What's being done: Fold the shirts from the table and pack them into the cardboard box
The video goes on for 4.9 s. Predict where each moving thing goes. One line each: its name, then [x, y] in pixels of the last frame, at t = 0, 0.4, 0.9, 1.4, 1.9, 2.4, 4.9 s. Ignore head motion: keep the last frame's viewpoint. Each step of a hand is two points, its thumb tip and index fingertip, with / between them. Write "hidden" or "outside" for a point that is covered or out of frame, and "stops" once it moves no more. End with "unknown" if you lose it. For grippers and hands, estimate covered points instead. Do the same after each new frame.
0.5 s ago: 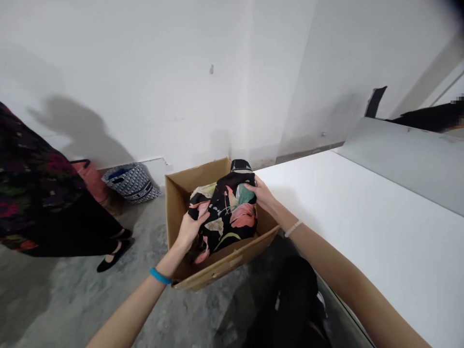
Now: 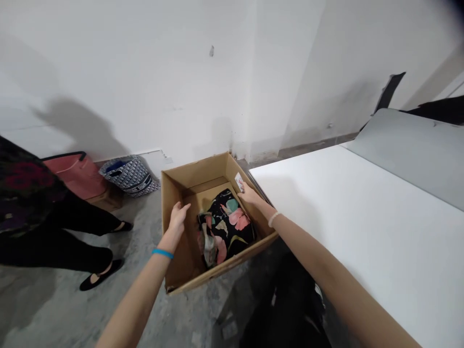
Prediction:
left hand: [191, 202]/[186, 198] [198, 228]/[199, 221] [302, 269]/[314, 266] outside outside outside outside

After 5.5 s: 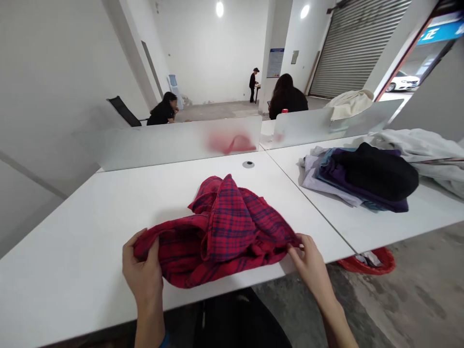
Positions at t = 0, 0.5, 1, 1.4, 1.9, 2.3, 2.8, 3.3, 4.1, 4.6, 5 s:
red plaid shirt: [221, 235] [209, 245] [226, 246] [234, 241] [224, 224] [213, 226] [205, 227] [212, 219] [215, 220] stops
left hand: [159, 235]/[143, 229] [133, 232]/[110, 227] unknown
right hand: [291, 243]/[290, 238] [290, 221]/[288, 223] [314, 229]/[310, 222] [284, 228]/[284, 216] [239, 282]/[240, 251] [217, 272]/[214, 260] [186, 196]/[186, 187] unknown

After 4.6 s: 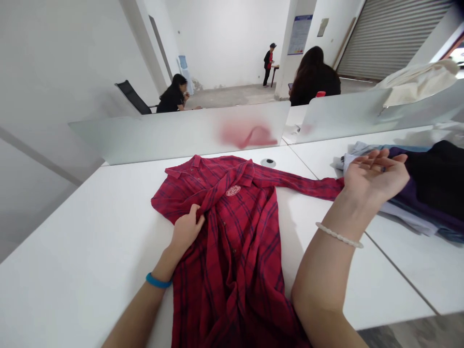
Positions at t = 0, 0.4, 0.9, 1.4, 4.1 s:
red plaid shirt: [228, 242] [228, 242] [229, 242] [229, 243] [213, 259]
left hand: [201, 215]/[200, 211] [208, 214]/[203, 222] [206, 212]/[202, 224] [206, 215]/[204, 222] outside
right hand: [374, 164]/[400, 150] [376, 164]/[401, 158] [373, 164]/[398, 159] [369, 162]/[394, 158] [315, 328]/[299, 285]

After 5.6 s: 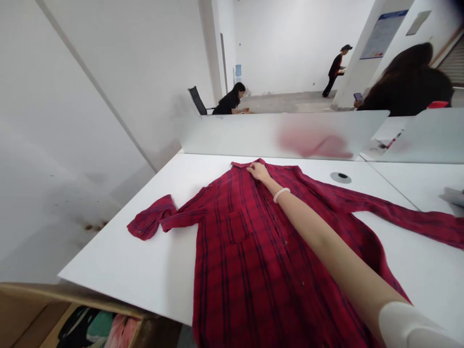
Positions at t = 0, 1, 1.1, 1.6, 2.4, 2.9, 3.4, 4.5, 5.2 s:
red plaid shirt: [268, 246] [276, 248] [277, 249] [285, 247] [311, 256] [342, 275] [330, 276] [330, 276] [342, 292]
right hand: [247, 170]/[248, 172] [246, 180]/[247, 173] [246, 191]/[246, 180] [264, 179]/[268, 171] outside/[453, 239] outside outside/[458, 280] outside outside

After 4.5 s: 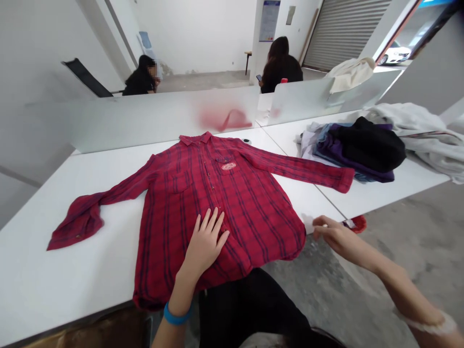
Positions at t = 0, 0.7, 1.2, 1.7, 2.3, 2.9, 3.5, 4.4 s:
left hand: [226, 233]/[224, 213] [226, 233]/[224, 214] [227, 234]/[224, 214] [227, 233]/[224, 213] [181, 216]/[185, 207] [174, 230]/[166, 212] [126, 265]/[127, 257] [31, 210]/[13, 211]
right hand: [324, 234]/[316, 241] [317, 256]/[314, 263] [337, 180]/[341, 190] [335, 164]/[347, 161] [215, 234]/[212, 230] [219, 197]/[214, 191] [239, 160]/[236, 162] [189, 229]/[182, 216]

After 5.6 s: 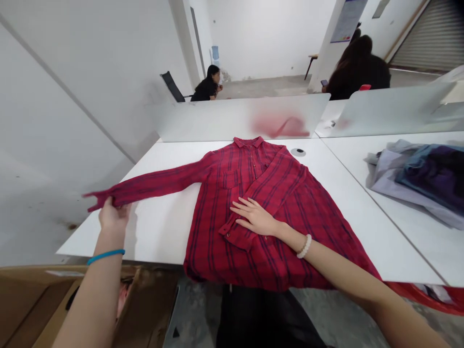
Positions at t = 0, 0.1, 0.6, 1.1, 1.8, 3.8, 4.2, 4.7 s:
red plaid shirt: [261, 212] [261, 212] [258, 213] [259, 212] [258, 215] [258, 214] [259, 220] [271, 268]
right hand: [236, 222]/[229, 208] [236, 222]/[230, 211] [267, 185]/[249, 192] [269, 192]/[266, 180] [290, 219]/[284, 210] [391, 284]/[377, 284] [351, 285]/[341, 284] outside/[429, 341]

